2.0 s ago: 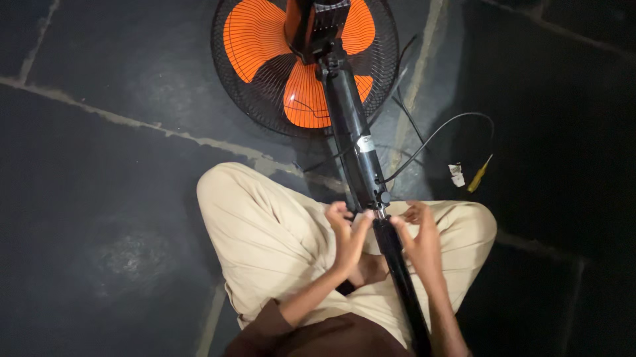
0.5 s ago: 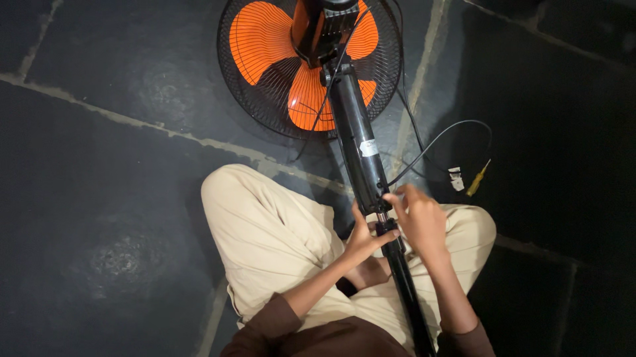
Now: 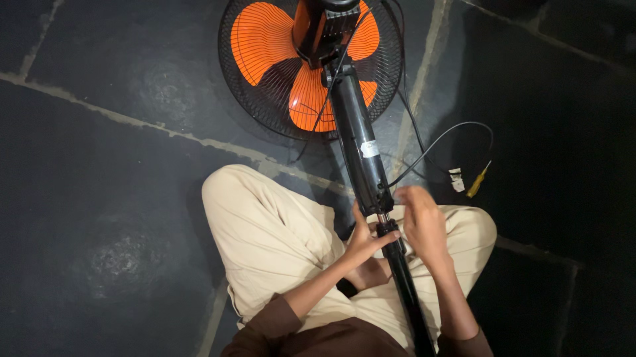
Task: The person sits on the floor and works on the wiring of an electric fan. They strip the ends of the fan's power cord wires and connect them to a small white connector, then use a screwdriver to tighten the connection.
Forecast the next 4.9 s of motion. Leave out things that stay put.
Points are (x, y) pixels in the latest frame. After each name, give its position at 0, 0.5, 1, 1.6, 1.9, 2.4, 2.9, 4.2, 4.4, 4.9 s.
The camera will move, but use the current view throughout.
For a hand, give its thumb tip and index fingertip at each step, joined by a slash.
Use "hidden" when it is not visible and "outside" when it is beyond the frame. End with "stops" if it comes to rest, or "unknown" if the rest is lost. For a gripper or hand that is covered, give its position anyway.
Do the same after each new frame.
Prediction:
black pedestal fan with orange blades: (348, 100) (346, 101) (347, 100) (337, 92) (342, 98) (336, 93) (341, 109) (349, 102) (350, 104) (359, 97)
black round locking knob: (395, 199) (387, 203) (388, 199) (380, 198) (374, 199) (375, 195) (400, 210) (398, 200) stops
left hand: (396, 234)/(362, 198) (396, 235)/(364, 198) (396, 233)/(366, 198) (394, 226)/(358, 189) (397, 230)/(356, 192) (393, 217)/(358, 188) (391, 239)/(364, 206) (387, 231)/(361, 194) (387, 230)/(361, 194) (395, 228)/(368, 192)
right hand: (409, 205)/(400, 195) (393, 217)/(382, 214) (386, 209)/(388, 194) (373, 199)/(387, 195) (390, 210)/(377, 206) (379, 209)/(374, 193) (388, 212)/(403, 203) outside outside (412, 230)/(413, 228)

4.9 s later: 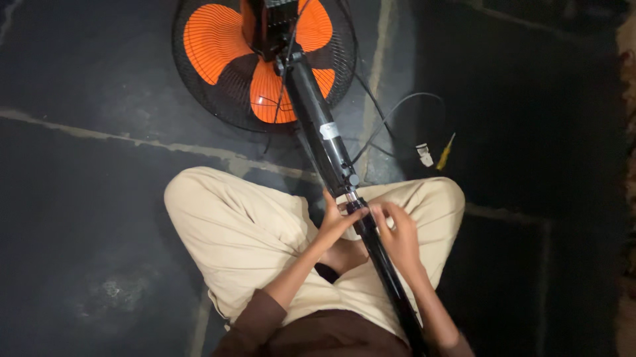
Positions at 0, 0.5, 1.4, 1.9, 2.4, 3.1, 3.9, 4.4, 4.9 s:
right hand: (375, 210)/(377, 208) (352, 204)/(341, 201) (347, 183)/(361, 176) (367, 191)/(348, 177) (349, 182)/(360, 176) (359, 201)/(348, 194) (351, 176)/(359, 165) (361, 185)/(352, 182) (349, 181)/(355, 168)

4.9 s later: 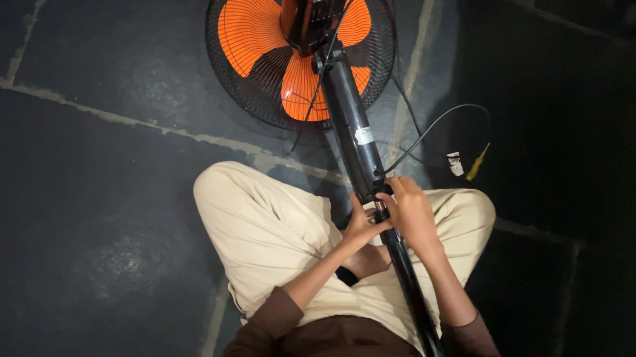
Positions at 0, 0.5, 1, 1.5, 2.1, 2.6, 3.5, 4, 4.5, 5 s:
left hand: (393, 222)/(365, 189) (391, 216)/(367, 188) (347, 166)/(380, 168) (343, 175)/(384, 169) (355, 187)/(388, 195) (354, 184)/(386, 196) (356, 185)/(388, 196) (353, 187)/(388, 195) (358, 185)/(386, 192) (356, 186)/(384, 191)
right hand: (379, 194)/(386, 180) (392, 201)/(404, 177) (380, 241)/(403, 221) (393, 236)/(381, 238) (395, 207)/(382, 188) (383, 198)/(376, 184) (387, 198)/(380, 185) (396, 189)/(401, 188) (375, 189)/(398, 198) (376, 193)/(385, 185)

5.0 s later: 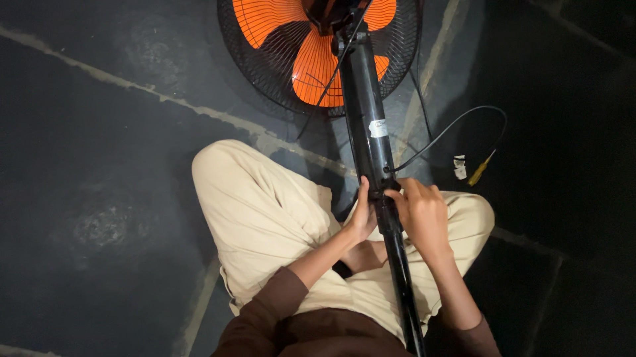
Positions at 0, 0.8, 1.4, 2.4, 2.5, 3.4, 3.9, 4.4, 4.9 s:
left hand: (363, 179)/(390, 189) (287, 126)/(262, 102) (346, 161)/(353, 159) (375, 190)/(371, 170) stops
right hand: (389, 189)/(399, 183) (443, 205)/(432, 216) (408, 207)/(399, 186) (408, 186)/(418, 198) (403, 199)/(408, 188) (392, 186)/(407, 188) (393, 193)/(397, 180) (397, 202)/(399, 185) (405, 179)/(416, 190)

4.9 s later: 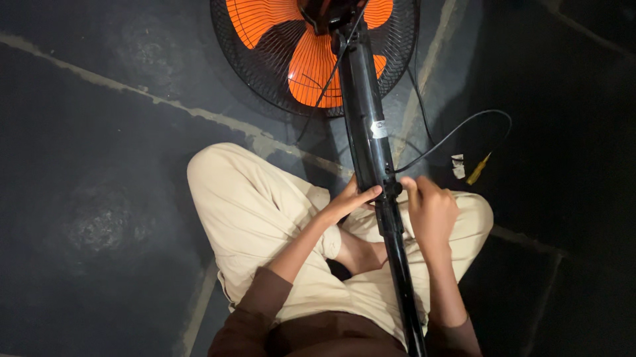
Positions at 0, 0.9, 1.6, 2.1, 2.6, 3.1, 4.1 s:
left hand: (378, 189)/(371, 168) (376, 187)/(373, 169) (370, 184)/(372, 172) (370, 186)/(371, 169) (369, 183)/(373, 171) (366, 181)/(371, 172) (367, 161)/(383, 168)
right hand: (406, 182)/(416, 193) (386, 185)/(402, 189) (384, 195)/(403, 185) (388, 182)/(399, 188) (397, 182)/(399, 182) (379, 186)/(401, 188) (372, 223)/(383, 225)

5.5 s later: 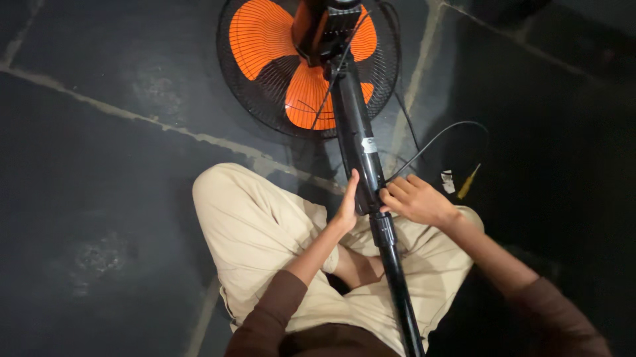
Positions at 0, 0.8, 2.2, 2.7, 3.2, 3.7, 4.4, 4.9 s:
black pedestal fan with orange blades: (349, 99) (346, 101) (340, 98) (343, 95) (340, 104) (340, 107) (316, 119) (318, 119)
black round locking knob: (387, 195) (385, 197) (405, 213) stops
black power cord: (408, 122) (408, 122) (339, 52) (373, 97) (308, 59) (301, 62) (302, 68) (315, 68)
left hand: (354, 173)/(373, 177) (351, 177)/(369, 178) (315, 120)/(309, 119) (321, 155)/(324, 154) (257, 111)/(245, 106) (222, 86)/(224, 103) (197, 127)/(202, 136) (194, 142)/(197, 151)
right hand: (382, 209)/(386, 194) (377, 209)/(386, 197) (359, 277)/(384, 255) (390, 272)/(407, 249) (367, 260)/(388, 246) (371, 259)/(388, 248) (379, 263)/(392, 244) (395, 250)/(410, 230)

